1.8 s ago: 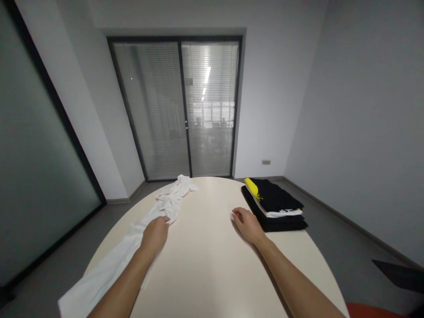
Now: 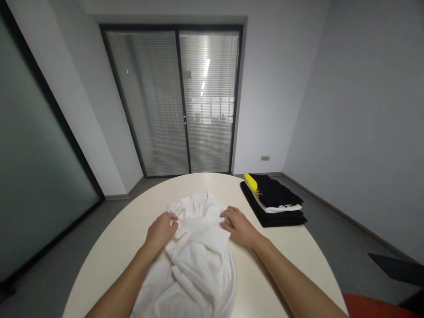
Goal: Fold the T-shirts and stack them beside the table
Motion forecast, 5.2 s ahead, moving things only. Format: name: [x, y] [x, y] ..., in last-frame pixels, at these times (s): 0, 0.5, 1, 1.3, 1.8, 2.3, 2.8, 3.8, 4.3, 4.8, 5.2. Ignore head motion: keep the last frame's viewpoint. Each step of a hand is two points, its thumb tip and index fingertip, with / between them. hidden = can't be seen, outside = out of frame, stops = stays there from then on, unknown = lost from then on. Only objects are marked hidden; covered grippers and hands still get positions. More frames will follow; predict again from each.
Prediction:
white T-shirt: [192, 258] [195, 262] [192, 260] [193, 259] [195, 260] [192, 253] [193, 253] [189, 244] [189, 238] [189, 240] [194, 225]
left hand: [174, 222]/[176, 219] [185, 225]/[181, 207] [165, 204]/[165, 205] [164, 202]/[164, 201] [190, 226]/[186, 216] [174, 223]/[178, 212] [183, 237]/[182, 214] [179, 223]/[171, 217] [160, 207]/[161, 203] [177, 226]/[184, 215] [149, 210]/[156, 205]
right hand: [223, 226]/[218, 220] [225, 222]/[225, 217] [233, 222]/[235, 221] [232, 216]/[232, 217] [235, 221]/[233, 202] [243, 209]/[238, 196] [229, 232]/[222, 209] [234, 218]/[240, 205] [235, 207]/[237, 194] unknown

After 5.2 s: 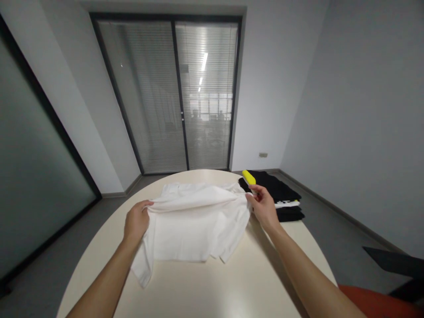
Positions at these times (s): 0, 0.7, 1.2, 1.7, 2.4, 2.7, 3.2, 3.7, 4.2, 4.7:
white T-shirt: [192, 223] [195, 222] [194, 219] [198, 222] [198, 243] [199, 248] [197, 247] [194, 243] [187, 233] [191, 230]
left hand: [146, 208]/[154, 203] [188, 238]/[193, 221] [185, 227]/[185, 221] [182, 231]/[188, 222] outside [195, 233]/[197, 227] [185, 233]/[176, 229] [190, 213]/[183, 202] [181, 197]/[173, 191] [178, 190]/[176, 191]
right hand: [246, 193]/[248, 187] [243, 209]/[235, 199] [227, 262]/[225, 255] [228, 270]/[226, 257] [219, 249]/[219, 242] [216, 259]/[207, 222] [220, 278]/[204, 236] [218, 270]/[204, 226] [220, 273]/[205, 221] [215, 243]/[212, 212]

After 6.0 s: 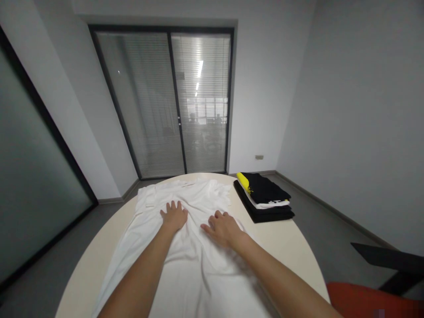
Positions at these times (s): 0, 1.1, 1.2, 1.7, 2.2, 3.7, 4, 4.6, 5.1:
white T-shirt: [185, 247] [190, 251] [188, 256] [188, 257] [190, 257] [186, 244] [181, 239] [178, 241] [178, 251]
left hand: [184, 209]/[179, 202] [185, 209]/[184, 205] [185, 212]/[184, 209] [185, 215]/[185, 208] [190, 214]/[191, 208] [179, 210]/[170, 202] [173, 208]/[166, 200] unknown
right hand: [203, 225]/[211, 224] [207, 220]/[208, 218] [208, 225]/[208, 222] [203, 237]/[208, 224] [207, 234]/[209, 223] [223, 203]/[226, 206] [216, 200]/[227, 196] [214, 205]/[219, 195] [213, 219]/[221, 206]

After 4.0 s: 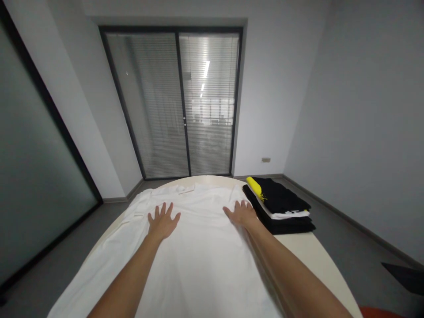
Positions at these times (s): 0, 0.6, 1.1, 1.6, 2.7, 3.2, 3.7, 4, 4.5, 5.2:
white T-shirt: [187, 249] [184, 251] [184, 262] [185, 256] [163, 239] [161, 240] [161, 239] [162, 241] [174, 251] [176, 253]
right hand: [225, 207]/[237, 203] [223, 213]/[228, 201] [222, 228]/[231, 213] [219, 226]/[222, 210] [188, 195]/[193, 189] [196, 192]/[201, 186] [190, 195]/[190, 190] [193, 190]/[193, 187] [215, 202]/[220, 202] [218, 208]/[224, 198]

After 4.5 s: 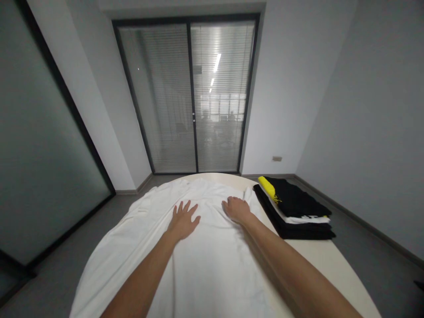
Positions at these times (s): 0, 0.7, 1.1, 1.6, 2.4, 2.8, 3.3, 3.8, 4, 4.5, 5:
left hand: [198, 217]/[198, 206] outside/[268, 306] [231, 247]/[231, 226] [241, 271]/[246, 243] [258, 294]/[262, 255] [258, 296]/[263, 258] [247, 262]/[253, 259] [230, 246]/[228, 227] [230, 245]/[227, 224] [234, 247]/[229, 225] [239, 256]/[238, 230]
right hand: [224, 201]/[229, 201] [227, 207]/[233, 197] [244, 204]/[251, 196] [251, 205]/[247, 195] [254, 199]/[257, 187] [255, 199]/[256, 194] [234, 191]/[234, 180] [244, 226]/[236, 218] [242, 224]/[240, 223] [228, 212]/[229, 202] [238, 203]/[239, 201]

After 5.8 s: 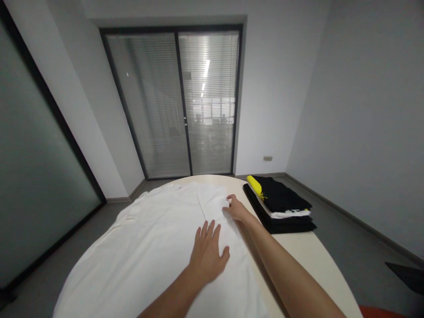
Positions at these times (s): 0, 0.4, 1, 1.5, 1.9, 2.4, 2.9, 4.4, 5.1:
white T-shirt: [176, 247] [176, 247] [176, 247] [173, 247] [170, 247] [171, 248] [194, 246] [189, 247] [193, 254]
left hand: [225, 248]/[220, 226] [223, 246]/[218, 225] [222, 244]/[215, 226] [210, 237]/[213, 231] [204, 236]/[208, 231] [212, 239]/[205, 225] [238, 235]/[227, 221] [213, 239]/[211, 221] [214, 236]/[212, 220]

